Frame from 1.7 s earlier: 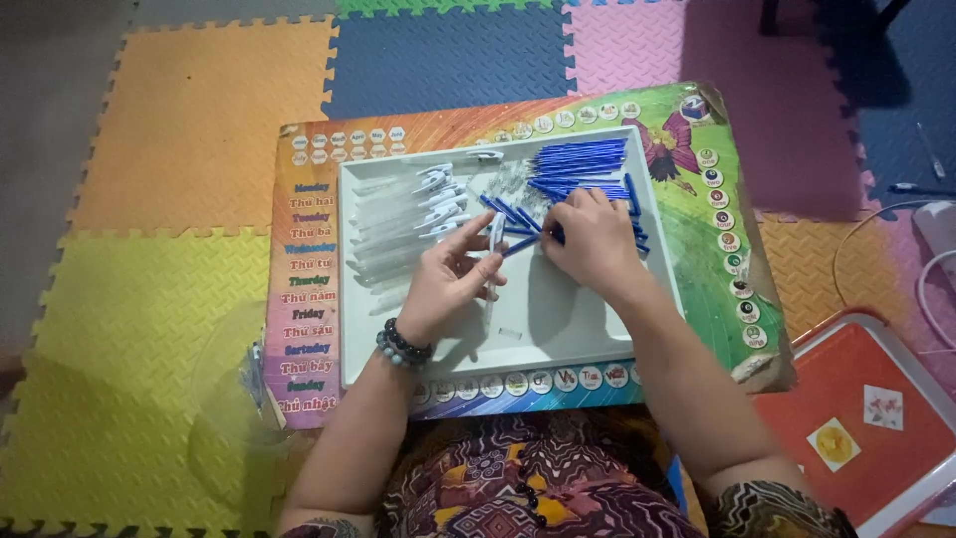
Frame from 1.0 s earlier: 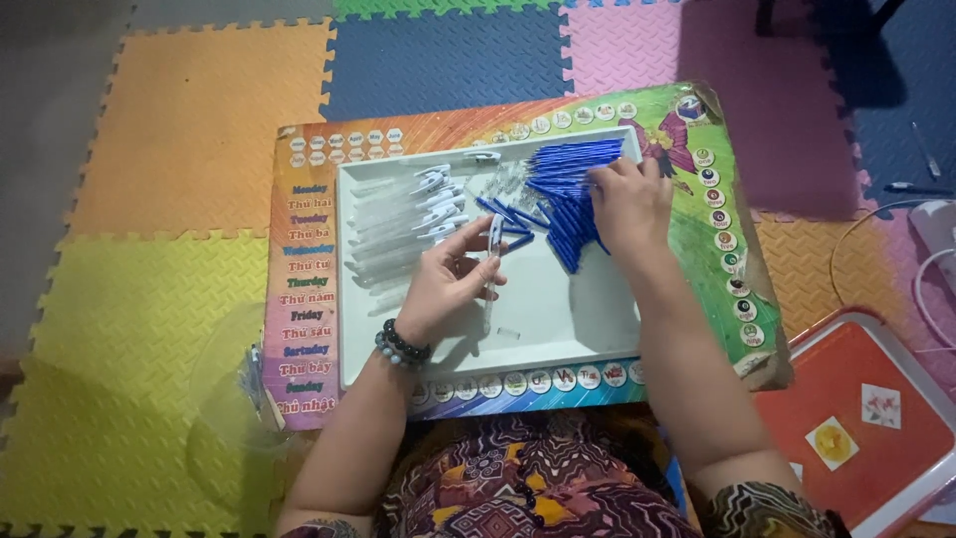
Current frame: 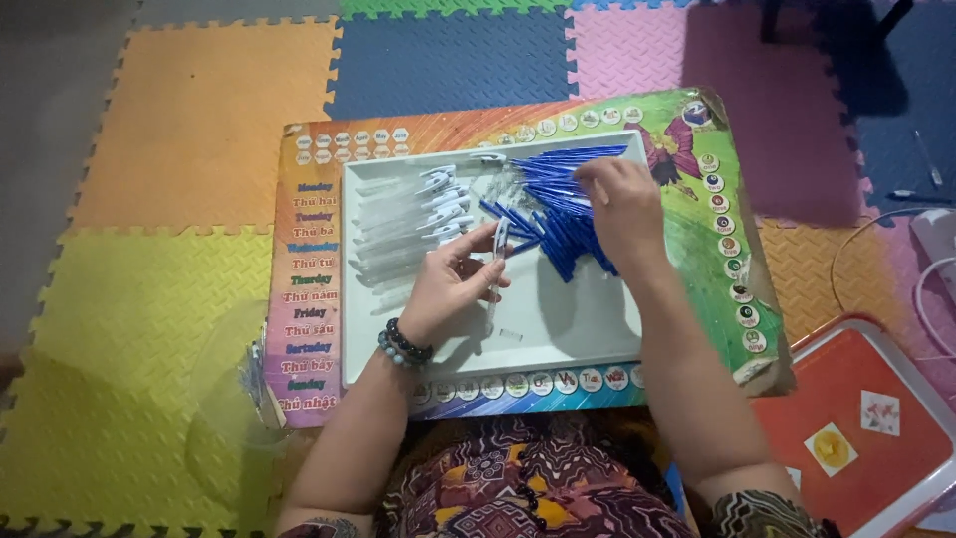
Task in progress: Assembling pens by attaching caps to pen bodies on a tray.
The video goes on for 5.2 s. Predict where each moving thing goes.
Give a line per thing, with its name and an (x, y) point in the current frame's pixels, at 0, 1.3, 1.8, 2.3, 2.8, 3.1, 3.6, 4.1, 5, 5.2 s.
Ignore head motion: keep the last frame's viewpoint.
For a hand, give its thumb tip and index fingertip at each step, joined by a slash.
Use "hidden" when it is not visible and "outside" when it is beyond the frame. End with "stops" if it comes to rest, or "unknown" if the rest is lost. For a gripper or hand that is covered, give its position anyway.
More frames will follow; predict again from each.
clear pen body with white clip: (496, 260) (484, 251) (490, 262) (492, 265) (509, 269) stops
thin blue ink refill: (559, 193) (512, 256) (530, 198) (551, 189) (536, 214) (531, 223) (531, 228) hidden hidden hidden
left hand: (501, 265)/(498, 221) (488, 254)/(476, 201) (492, 259)/(475, 195) (494, 258)/(482, 200) (514, 283)/(512, 227) (515, 286)/(515, 231) (514, 284)/(515, 239) (510, 278)/(512, 237) stops
right hand: (578, 181)/(573, 174) (520, 252)/(526, 244) (541, 209)/(550, 193) (566, 182)/(561, 169) (544, 202)/(553, 186) (543, 205)/(550, 187) (541, 211)/(539, 197) (533, 222)/(528, 222) (529, 232)/(531, 236) (529, 227)/(531, 232)

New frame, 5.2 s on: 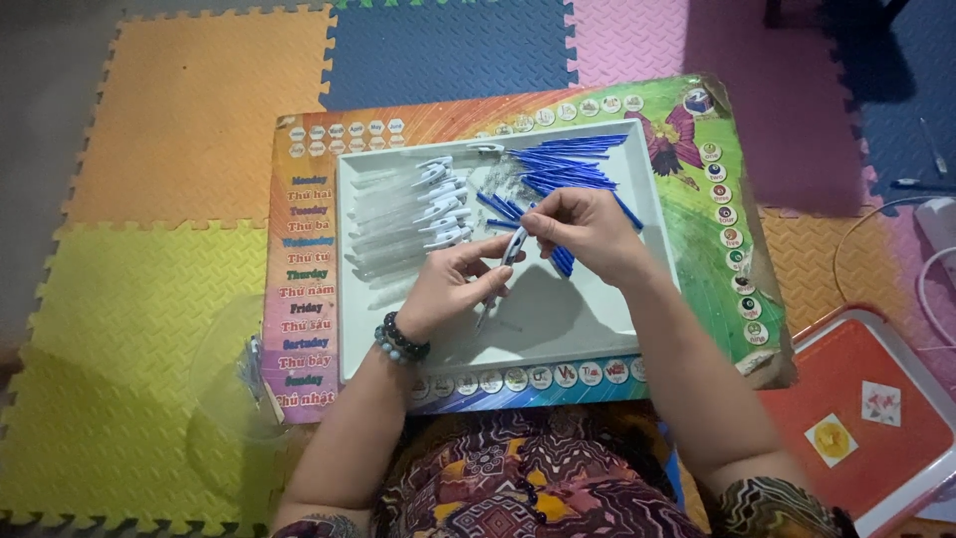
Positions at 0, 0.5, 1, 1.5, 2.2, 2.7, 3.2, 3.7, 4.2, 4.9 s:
clear pen body with white clip: (503, 266) (224, 301) hidden hidden hidden hidden hidden hidden hidden hidden
clear pen body with white clip: hidden (427, 284) (427, 284) (437, 278) (518, 242) (516, 245) (503, 245) (501, 242) (505, 243) (511, 249)
thin blue ink refill: hidden hidden hidden hidden hidden hidden hidden (565, 178) (558, 185) (531, 212)
left hand: (505, 273)/(509, 235) (236, 314)/(223, 287) (254, 308)/(237, 293) (420, 289)/(428, 267) (507, 263)/(512, 243) (505, 267)/(512, 246) (503, 261)/(508, 240) (499, 262)/(500, 232) (500, 266)/(503, 236) (503, 275)/(511, 246)
right hand: (528, 220)/(530, 225) (515, 333)/(519, 313) (509, 275)/(508, 261) (538, 218)/(529, 204) (547, 196)/(549, 188) (543, 203)/(538, 202) (582, 189)/(587, 182) (589, 176)/(582, 171) (577, 170)/(566, 170) (540, 197)/(527, 190)

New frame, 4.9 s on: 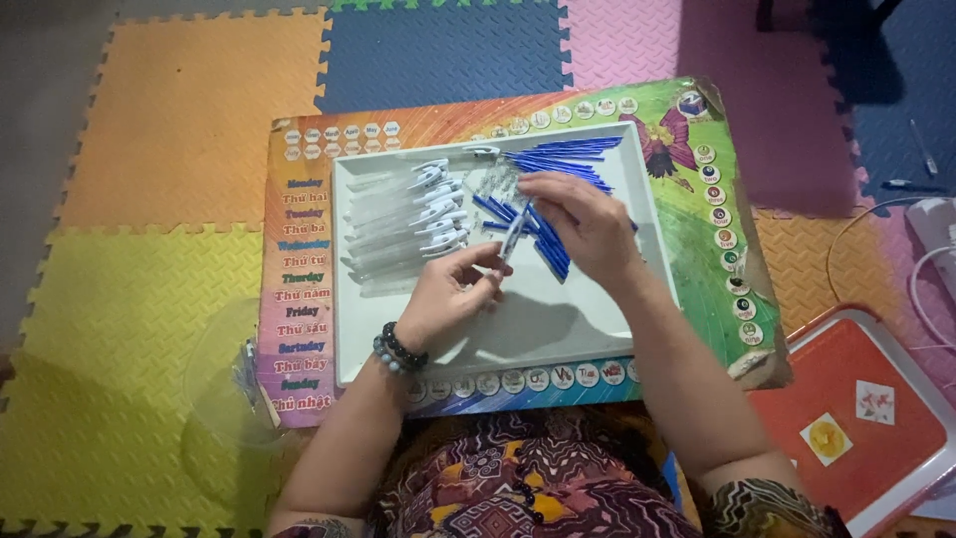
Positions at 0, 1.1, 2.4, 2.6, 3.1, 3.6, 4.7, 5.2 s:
clear pen body with white clip: (505, 251) (494, 250) (504, 261) (504, 261) (505, 263) (507, 270) (236, 370) hidden
short blue pen tube: hidden (525, 199) (524, 227) (524, 228) (523, 230) (525, 238) hidden hidden
left hand: (497, 277)/(505, 248) (493, 269)/(495, 240) (497, 279)/(505, 250) (498, 280)/(505, 253) (499, 284)/(504, 254) (500, 285)/(508, 258) (235, 376)/(229, 377) (411, 303)/(417, 285)
right hand: (534, 198)/(520, 192) (549, 189)/(543, 185) (535, 211)/(527, 211) (532, 217)/(529, 216) (528, 220)/(530, 225) (531, 223)/(529, 223) (502, 242)/(492, 240) (513, 216)/(507, 215)

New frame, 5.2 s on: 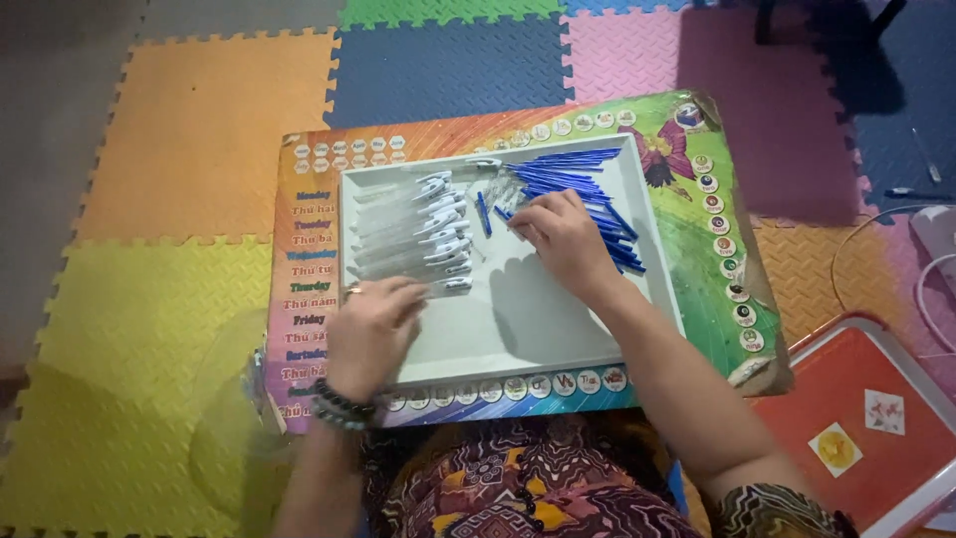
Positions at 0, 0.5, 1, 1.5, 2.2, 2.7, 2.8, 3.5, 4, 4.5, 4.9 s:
clear pen body with white clip: (433, 287) (499, 254) (514, 253) (514, 254) (505, 272) (502, 261) (495, 258) (502, 260) (500, 259) (475, 256) (496, 275)
thin blue ink refill: hidden hidden hidden hidden hidden (558, 191) (546, 184) (542, 205) (540, 192) (504, 260) (536, 223)
left hand: (416, 306)/(422, 289) (493, 265)/(498, 255) (520, 267)/(512, 233) (520, 268)/(511, 232) (519, 275)/(506, 217) (510, 263)/(502, 219) (504, 258)/(500, 219) (508, 266)/(507, 222) (505, 270)/(504, 227) (480, 250)/(473, 209) (503, 277)/(503, 225)
right hand: (517, 221)/(511, 220) (555, 194)/(551, 185) (541, 195)/(536, 194) (532, 213)/(524, 211) (584, 211)/(586, 203) (579, 194)/(579, 191) (569, 185)/(559, 180) (562, 180)/(554, 184) (554, 184)/(546, 190) (516, 231)/(520, 235) (552, 195)/(555, 186)

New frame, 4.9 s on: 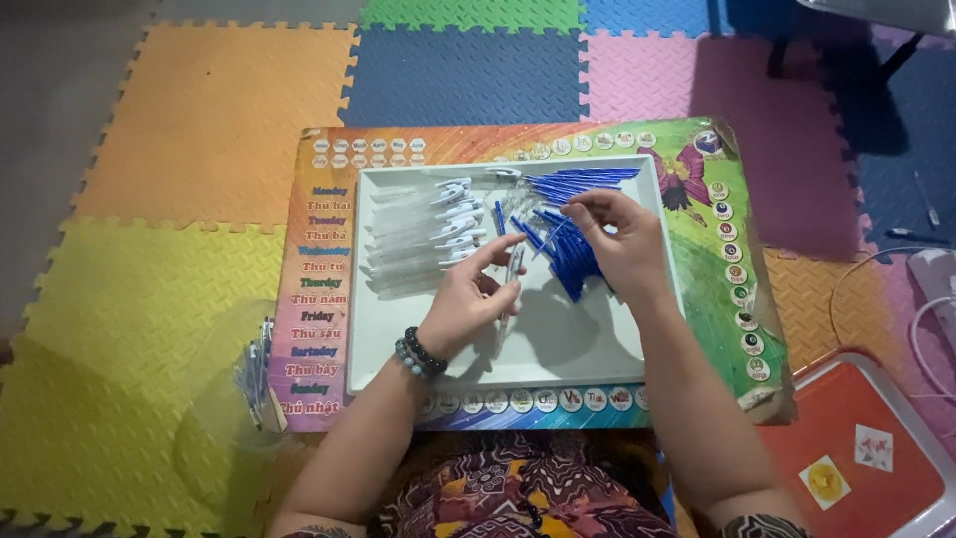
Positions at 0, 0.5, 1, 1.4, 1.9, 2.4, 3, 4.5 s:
thin blue ink refill: (553, 235) (568, 226) (547, 242) (534, 242) hidden hidden hidden hidden
short blue pen tube: hidden hidden hidden hidden hidden (526, 227) (538, 242) (553, 228)
left hand: (516, 287)/(520, 234) (528, 301)/(539, 251) (529, 302)/(537, 248) (525, 301)/(530, 245) (513, 277)/(510, 219) (512, 276)/(507, 222) (515, 281)/(511, 226) (531, 290)/(533, 250)
right hand: (571, 208)/(574, 199) (599, 192)/(633, 160) (556, 223)/(574, 174) (536, 239)/(540, 208) (517, 251)/(501, 249) (533, 243)/(526, 226) (534, 249)/(530, 234) (566, 217)/(561, 200)

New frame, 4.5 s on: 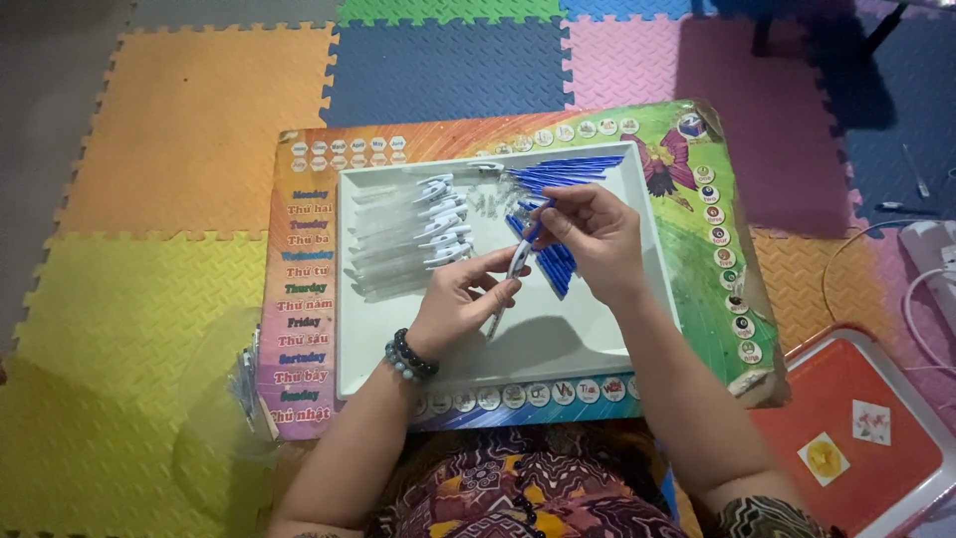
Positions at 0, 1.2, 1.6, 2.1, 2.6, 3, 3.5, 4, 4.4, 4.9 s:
clear pen body with white clip: (509, 278) (512, 260) (512, 257) (512, 257) (198, 287) (220, 377) hidden hidden hidden hidden
clear pen body with white clip: hidden hidden hidden hidden (417, 282) (417, 282) (429, 277) (492, 234) (511, 260) (513, 260)
left hand: (517, 286)/(518, 246) (507, 280)/(512, 261) (508, 279)/(511, 261) (506, 278)/(513, 262) (231, 316)/(205, 296) (222, 398)/(215, 396) (396, 274)/(409, 257) (481, 255)/(487, 226) (509, 281)/(515, 244) (507, 286)/(515, 248)
right hand: (549, 211)/(543, 195) (554, 196)/(544, 199) (546, 205)/(538, 213) (544, 208)/(533, 210) (541, 216)/(537, 207) (486, 253)/(491, 253) (528, 237)/(522, 223) (557, 196)/(549, 192) (541, 209)/(532, 209) (533, 218)/(529, 215)

